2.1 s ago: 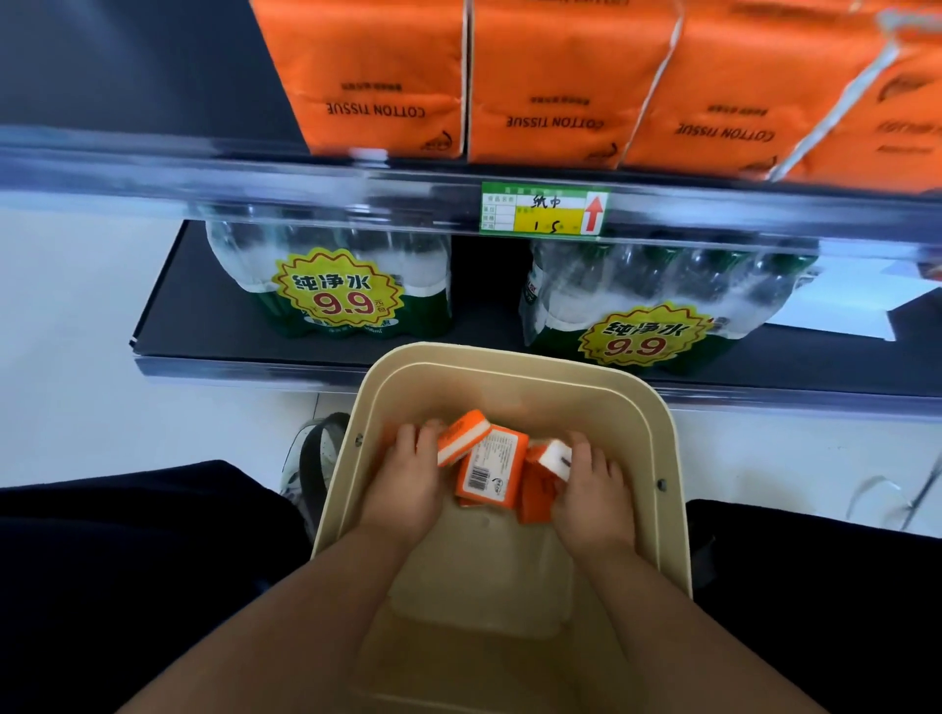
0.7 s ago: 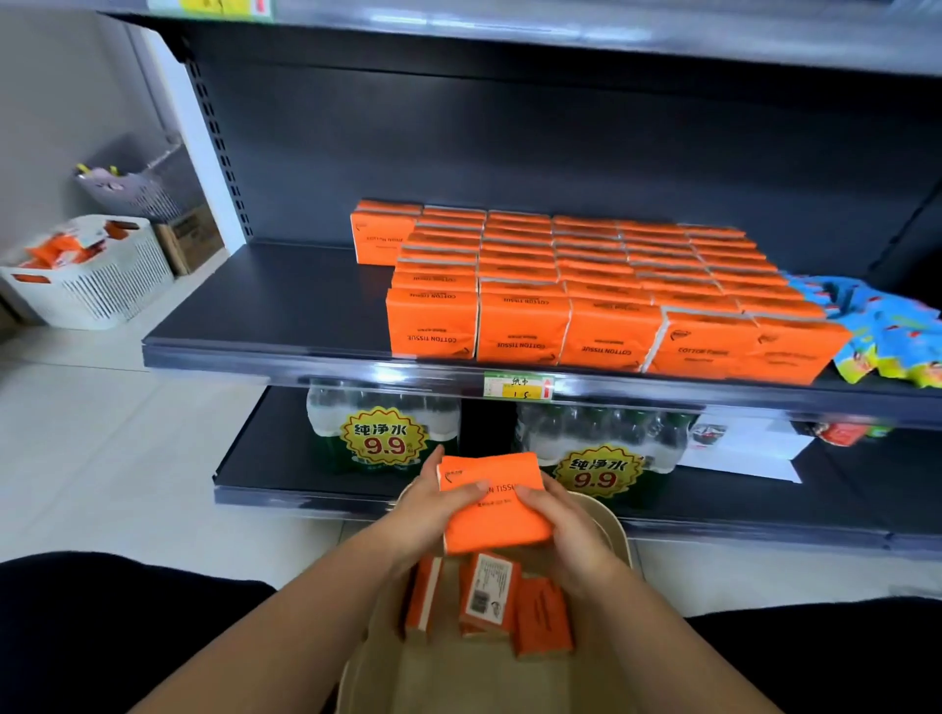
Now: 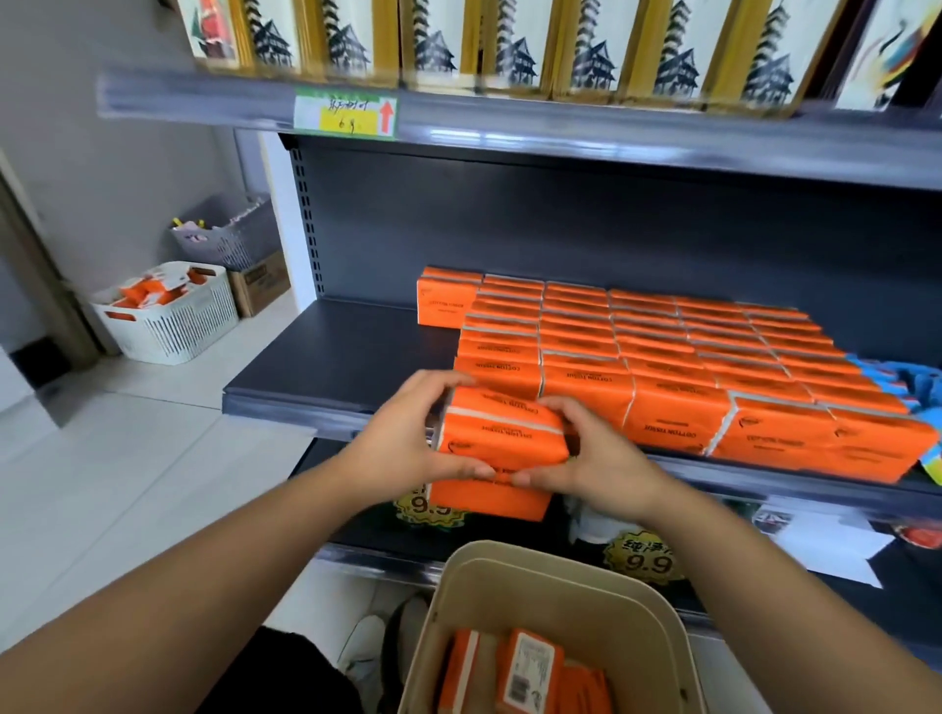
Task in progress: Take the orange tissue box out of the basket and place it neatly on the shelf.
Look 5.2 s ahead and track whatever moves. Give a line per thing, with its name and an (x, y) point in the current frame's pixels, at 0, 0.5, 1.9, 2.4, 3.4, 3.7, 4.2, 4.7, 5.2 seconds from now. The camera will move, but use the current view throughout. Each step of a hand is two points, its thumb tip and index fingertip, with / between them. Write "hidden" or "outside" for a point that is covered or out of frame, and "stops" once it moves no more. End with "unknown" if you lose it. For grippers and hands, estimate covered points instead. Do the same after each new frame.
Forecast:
pair of orange tissue packs: (497, 453) (382, 347) (431, 320) (430, 325) stops
orange tissue pack: (459, 671) (459, 671) (459, 671) (459, 671) (459, 671) (459, 671) (469, 653) (481, 669) (470, 669)
left hand: (492, 474)/(477, 377) (357, 372)/(361, 283) (415, 333)/(404, 300) (407, 328)/(395, 283) (493, 469)/(487, 439) (511, 597)/(514, 562) outside/(484, 655) outside (492, 713)/(479, 713)
right hand: (510, 484)/(526, 404) (412, 373)/(424, 296) (456, 314)/(445, 278) (448, 309)/(459, 276) (609, 452)/(617, 411) (600, 575)/(591, 527) (575, 706)/(571, 685) outside/(543, 682) (528, 702)/(535, 701)

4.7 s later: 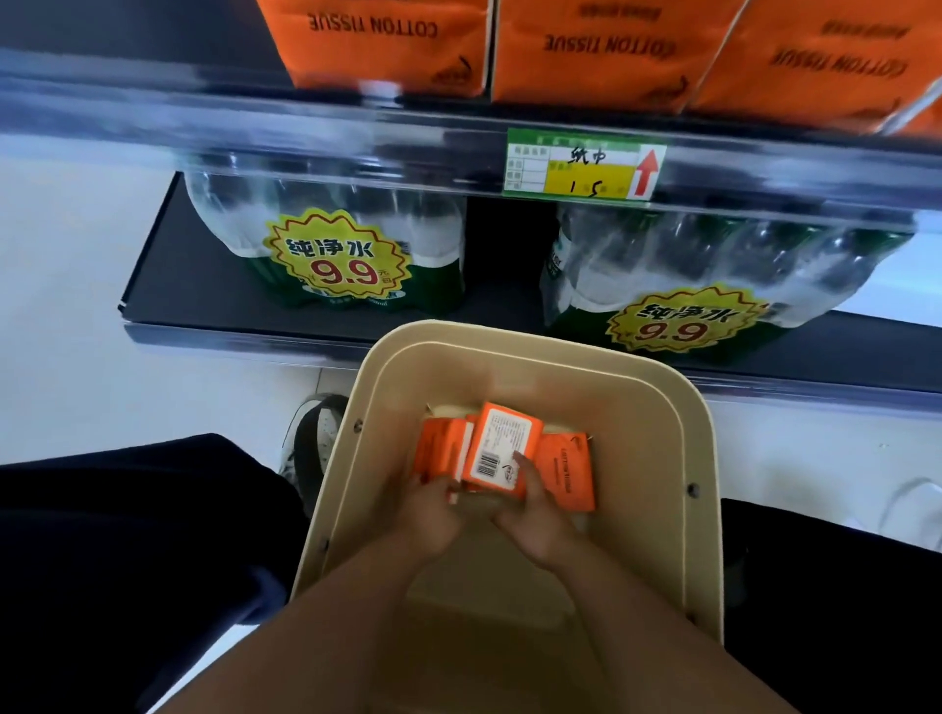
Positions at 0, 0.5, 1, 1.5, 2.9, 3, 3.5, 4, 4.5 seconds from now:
orange tissue pack: (443, 449) (432, 446) (450, 453) (447, 459) (463, 403) (472, 385) (477, 306) hidden hidden
orange tissue pack with barcode: (500, 449) (498, 445) (486, 454) (477, 463) (568, 500) (567, 486) (564, 414) hidden outside
left hand: (458, 509)/(457, 487) (457, 486)/(447, 481) (461, 478)/(447, 483) (433, 460)/(451, 466) (449, 424)/(422, 323) (453, 407)/(443, 297) (474, 308)/(522, 139) unknown
right hand: (495, 515)/(516, 454) (497, 477)/(507, 469) (475, 495)/(499, 447) (482, 476)/(479, 458) (570, 513)/(570, 419) (555, 476)/(564, 399) (556, 388)/(578, 288) unknown

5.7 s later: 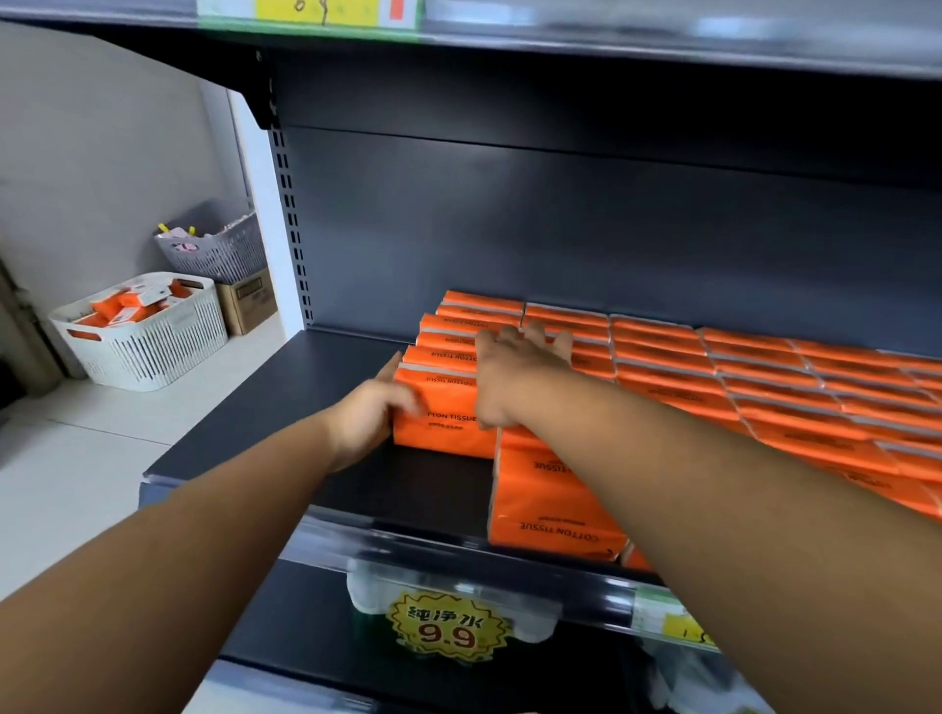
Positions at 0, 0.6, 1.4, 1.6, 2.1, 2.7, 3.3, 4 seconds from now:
left hand: (425, 413)/(443, 373) (425, 277)/(470, 334) (571, 391)/(555, 342) (672, 521)/(643, 441) outside outside outside outside
right hand: (489, 414)/(485, 333) (492, 417)/(492, 349) (648, 437)/(667, 351) (738, 524)/(759, 417) outside/(787, 713) outside outside outside

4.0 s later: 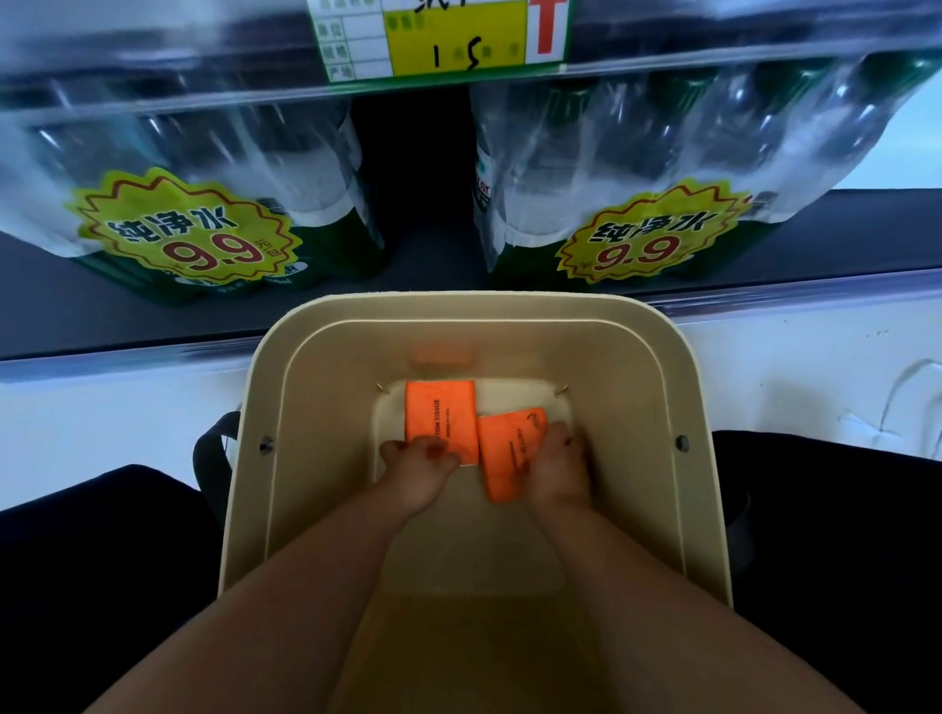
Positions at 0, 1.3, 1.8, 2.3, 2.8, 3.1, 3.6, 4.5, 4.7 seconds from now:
orange tissue pack: (442, 420) (393, 434) outside hidden outside hidden hidden hidden hidden
orange tissue pack: (512, 450) (513, 534) hidden hidden hidden hidden hidden outside outside
left hand: (454, 452)/(443, 440) (355, 420)/(376, 398) unknown
right hand: (543, 458)/(552, 437) (558, 480)/(493, 441) unknown

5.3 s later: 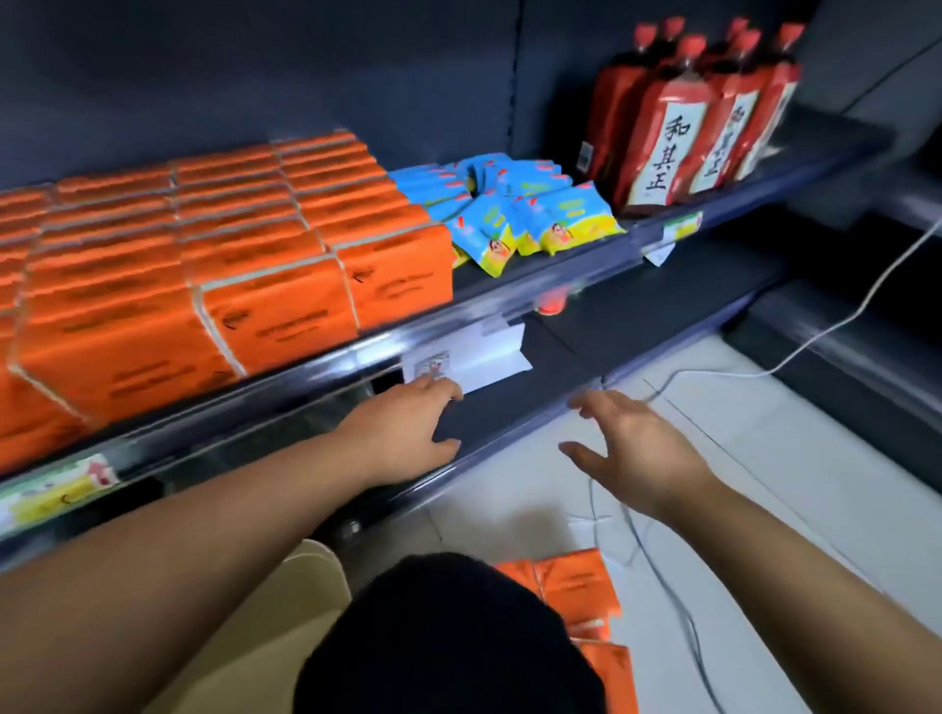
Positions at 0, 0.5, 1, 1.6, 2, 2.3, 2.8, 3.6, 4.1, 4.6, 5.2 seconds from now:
pair of orange tissue packs: (515, 576) (515, 576) (520, 594) (517, 597) (515, 569) (536, 497) (499, 388) outside hidden outside outside
left hand: (462, 439)/(463, 390) (536, 561)/(538, 518) (512, 610)/(511, 578) (514, 608)/(510, 568) (522, 524)/(513, 548) (512, 448)/(515, 473) (445, 338)/(463, 357) outside unknown
right hand: (561, 438)/(570, 396) (602, 628)/(608, 606) (521, 628)/(539, 606) (526, 643)/(543, 610) (525, 608)/(542, 562) (556, 526)/(566, 492) (526, 393)/(540, 338) outside unknown

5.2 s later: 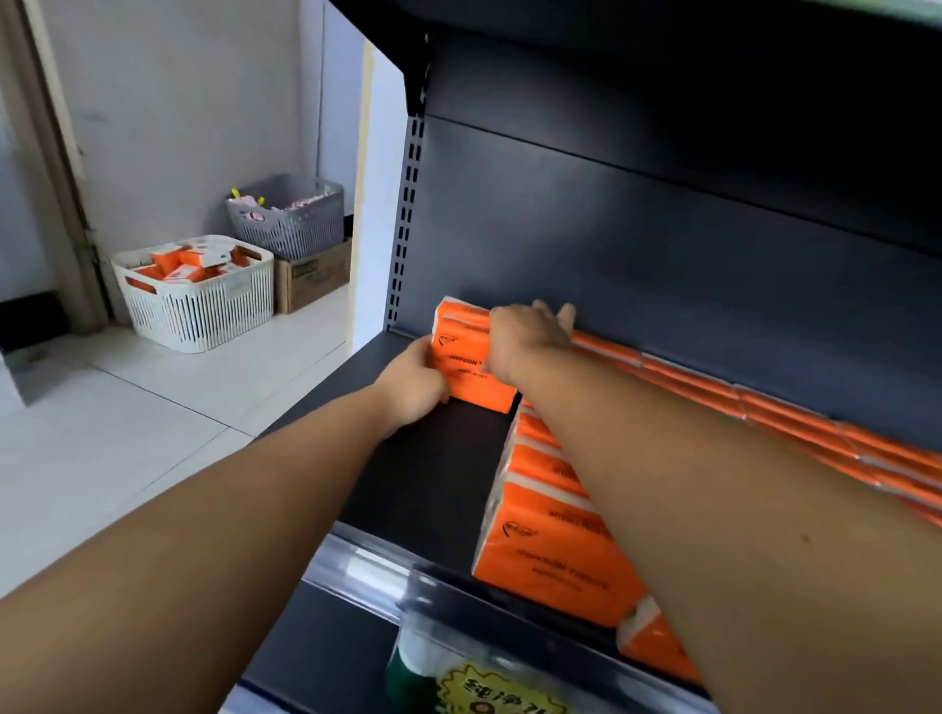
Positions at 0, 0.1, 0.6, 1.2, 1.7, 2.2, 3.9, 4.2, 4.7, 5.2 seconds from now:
pair of orange tissue packs: (474, 356) (481, 355) (490, 349) (491, 349) (523, 345) (523, 345) hidden hidden hidden hidden
left hand: (449, 397)/(455, 353) (459, 391)/(459, 342) (455, 384)/(467, 341) (452, 395)/(445, 330) (510, 343)/(516, 324) (798, 484)/(780, 399) outside outside outside unknown
right hand: (494, 354)/(498, 328) (502, 358)/(508, 330) (507, 358)/(516, 313) (526, 351)/(520, 302) (655, 372)/(637, 320) outside outside unknown

